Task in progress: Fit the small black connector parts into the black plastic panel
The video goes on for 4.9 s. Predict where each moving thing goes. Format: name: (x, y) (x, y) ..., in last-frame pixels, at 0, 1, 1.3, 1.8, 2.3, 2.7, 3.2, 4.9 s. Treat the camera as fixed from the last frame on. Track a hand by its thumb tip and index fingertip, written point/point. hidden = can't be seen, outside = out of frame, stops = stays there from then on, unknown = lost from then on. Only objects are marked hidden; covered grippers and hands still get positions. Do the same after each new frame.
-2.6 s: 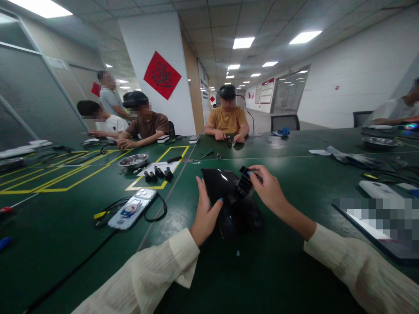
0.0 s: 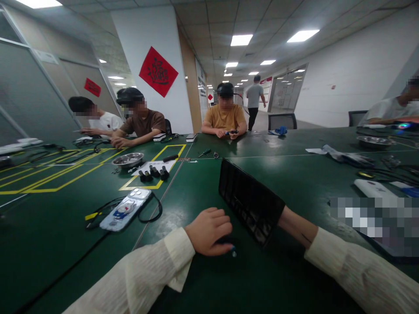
black plastic panel: (249, 201) (253, 203) (253, 202) (253, 202) (252, 202) (251, 202) (250, 203) (233, 214)
left hand: (232, 245)/(227, 236) (225, 215)/(218, 218) (228, 222)/(220, 219) (223, 216)/(218, 218) (225, 213)/(221, 214) (220, 205)/(220, 208) (223, 205)/(220, 213) (222, 203)/(220, 216)
right hand: (256, 193)/(251, 193) (260, 201)/(255, 200) (261, 200)/(255, 199) (260, 201)/(256, 200) (259, 202)/(254, 201) (261, 201)/(254, 200) (260, 201)/(255, 200) (252, 210)/(243, 203)

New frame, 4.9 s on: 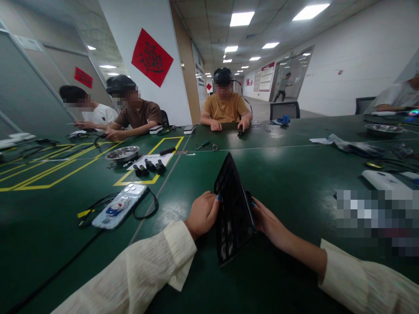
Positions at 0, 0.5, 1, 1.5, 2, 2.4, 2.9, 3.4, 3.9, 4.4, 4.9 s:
black connector bracket: (249, 202) (251, 206) (252, 210) (253, 214) (252, 215) (251, 213) (252, 213) (252, 214) stops
left hand: (220, 198)/(218, 212) (222, 201)/(218, 211) (222, 199)/(218, 210) (224, 203)/(223, 211) (222, 202)/(223, 209) (224, 202)/(221, 212) (223, 202)/(222, 211) (224, 203)/(222, 211) stops

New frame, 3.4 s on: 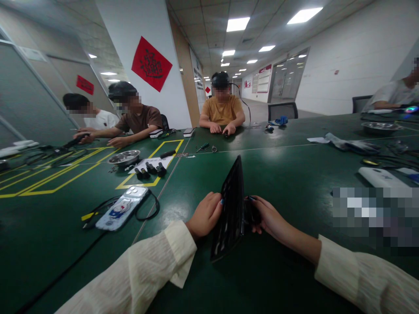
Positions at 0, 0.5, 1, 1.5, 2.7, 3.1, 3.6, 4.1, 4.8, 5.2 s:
black plastic panel: (230, 210) (232, 211) (232, 211) (233, 211) (231, 212) (229, 213) (230, 213) (229, 213) (235, 213) (238, 214)

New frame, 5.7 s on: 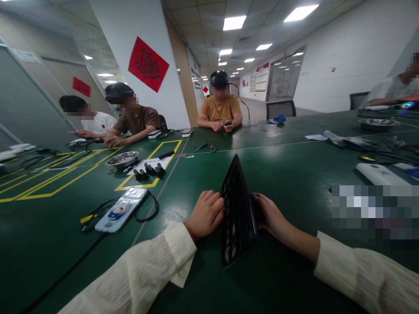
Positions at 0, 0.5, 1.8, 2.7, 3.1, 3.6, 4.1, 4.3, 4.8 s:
black plastic panel: (238, 212) (238, 212) (236, 212) (225, 213) (230, 213) stops
black connector bracket: (257, 210) (257, 209) (256, 211) (245, 209) (250, 208) stops

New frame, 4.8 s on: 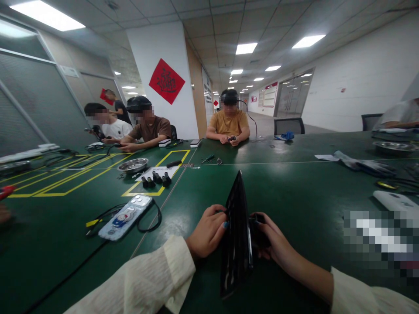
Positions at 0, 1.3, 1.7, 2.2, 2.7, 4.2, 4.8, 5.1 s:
left hand: (227, 224)/(228, 232) (229, 218)/(231, 225) (230, 218)/(230, 227) (229, 222)/(231, 222) (230, 219)/(230, 224) (230, 218)/(229, 229) (228, 218)/(226, 228) (228, 218)/(227, 222)

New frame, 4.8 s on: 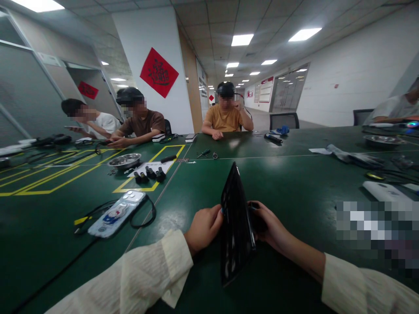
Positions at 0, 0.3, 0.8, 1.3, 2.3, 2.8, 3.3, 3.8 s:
left hand: (224, 212)/(222, 221) (224, 212)/(223, 216) (225, 210)/(225, 217) (225, 211)/(224, 220) (225, 212)/(225, 220) (225, 216)/(223, 219) (223, 215)/(223, 214) (223, 214)/(222, 211)

